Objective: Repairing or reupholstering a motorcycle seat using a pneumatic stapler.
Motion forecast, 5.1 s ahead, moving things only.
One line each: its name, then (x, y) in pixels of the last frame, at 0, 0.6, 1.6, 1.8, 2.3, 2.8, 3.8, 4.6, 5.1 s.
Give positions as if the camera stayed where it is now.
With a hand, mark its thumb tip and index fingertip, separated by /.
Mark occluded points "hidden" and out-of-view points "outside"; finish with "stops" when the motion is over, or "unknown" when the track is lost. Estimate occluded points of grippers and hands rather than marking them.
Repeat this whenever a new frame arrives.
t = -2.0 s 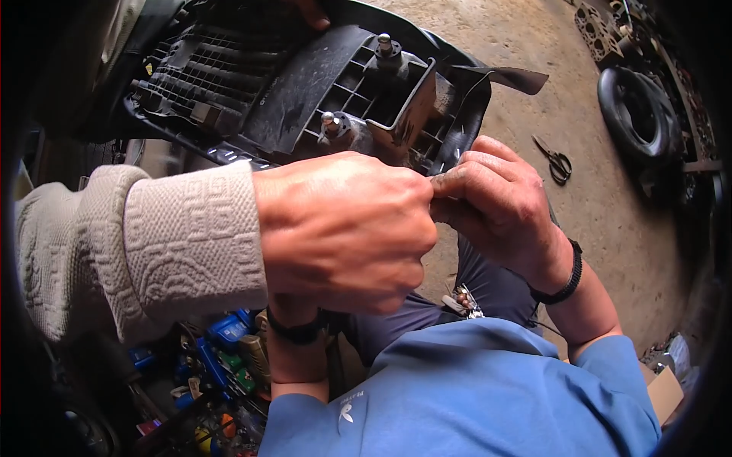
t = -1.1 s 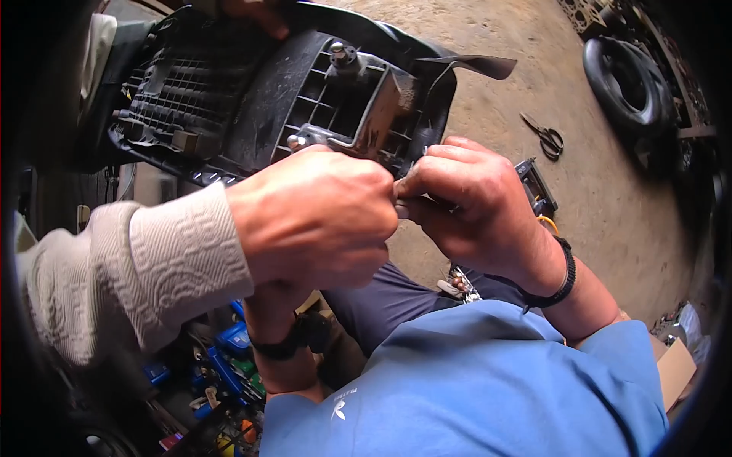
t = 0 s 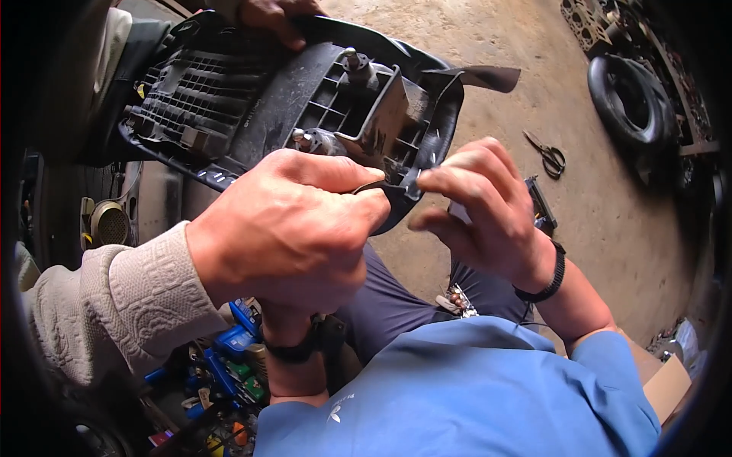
black motorcycle seat: (292, 109) (290, 103) (314, 102) (312, 105) (301, 104) (304, 101) (313, 93) (321, 97) (324, 92)
left hand: (327, 232)/(320, 239) (324, 226)/(314, 234) (336, 239)/(334, 233) (343, 230)/(352, 221) (337, 238)/(320, 227) (330, 232)/(309, 229) (324, 215)/(333, 224) (316, 218)/(311, 223) (327, 220)/(327, 214)
right hand: (411, 219)/(419, 189) (426, 214)/(398, 189) (416, 213)/(400, 185) (422, 215)/(407, 188) (409, 215)/(393, 190) (408, 212)/(392, 188) (401, 212)/(392, 191) (399, 208)/(390, 191) (396, 201)/(393, 187)

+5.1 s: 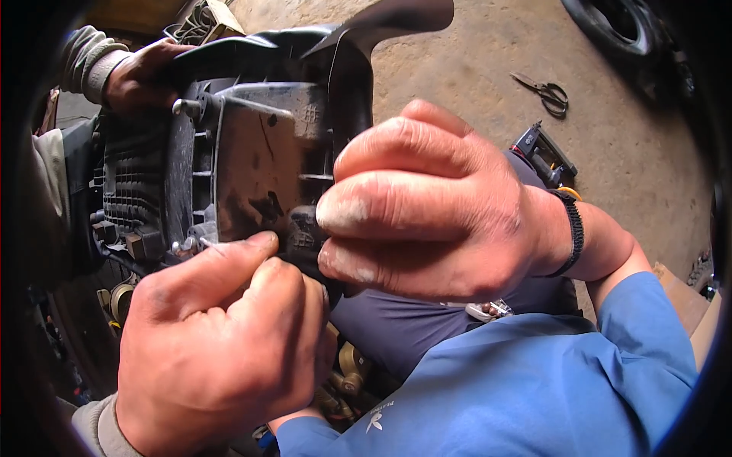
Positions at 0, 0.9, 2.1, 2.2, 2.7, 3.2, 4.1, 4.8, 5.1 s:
black motorcycle seat: (206, 160) (204, 137) (193, 106) (188, 96) (251, 249) (216, 243) (192, 215) (196, 209) (191, 217)
pneumatic stapler: (544, 155) (544, 155) (550, 129) (573, 117) (596, 158) (566, 167) (524, 183) (527, 179) (548, 216)
left hand: (281, 314)/(273, 316) (271, 338)/(272, 306) (326, 296)/(337, 250) (328, 302)/(339, 255) (338, 294)/(347, 249) (358, 294)/(354, 249) (346, 300)/(335, 271) (343, 290)/(335, 264) (340, 291)/(335, 268)
right hand: (364, 256)/(345, 254) (368, 258)/(333, 241) (549, 143)/(547, 133) (579, 152)/(576, 141) (621, 319)/(592, 237) (570, 330)/(539, 252) (495, 366)/(453, 317) (488, 372)/(455, 305) (500, 425)/(479, 390)

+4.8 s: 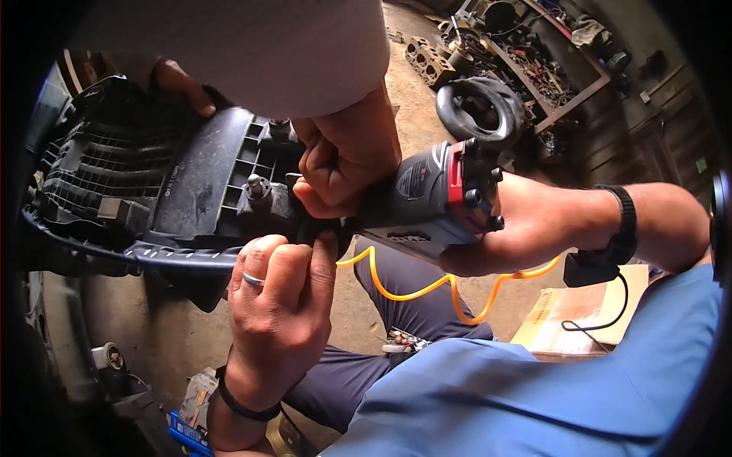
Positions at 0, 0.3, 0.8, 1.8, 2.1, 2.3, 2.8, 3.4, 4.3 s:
black motorcycle seat: (206, 183) (206, 182) (205, 180) (216, 178) (213, 172) (213, 172) (215, 174) (347, 121) (250, 145)
pneumatic stapler: (421, 203) (449, 216) (428, 214) (378, 187) (371, 175) (440, 135) (513, 192) (461, 190) (451, 198)
left hand: (314, 274)/(322, 236) (313, 274)/(325, 234) (316, 272)/(325, 233) (331, 276)/(327, 257) (330, 272)/(326, 251) (335, 266)/(334, 254) (330, 268)/(330, 252) (340, 283)/(334, 259) (420, 253)/(403, 243)
right hand: (446, 269)/(408, 241) (476, 280)/(449, 255) (444, 280)/(409, 246) (412, 257)/(396, 229) (430, 234)/(388, 174) (494, 225)/(439, 156) (516, 233)/(482, 202) (478, 193)/(460, 183) (455, 204)/(439, 202)

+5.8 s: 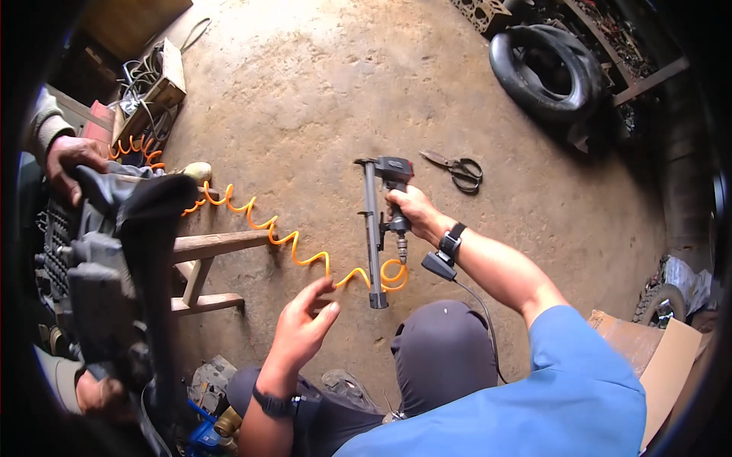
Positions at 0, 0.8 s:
left hand: (339, 306)/(333, 280) (331, 441)/(330, 427)
right hand: (384, 197)/(386, 199) (480, 272)/(478, 279)

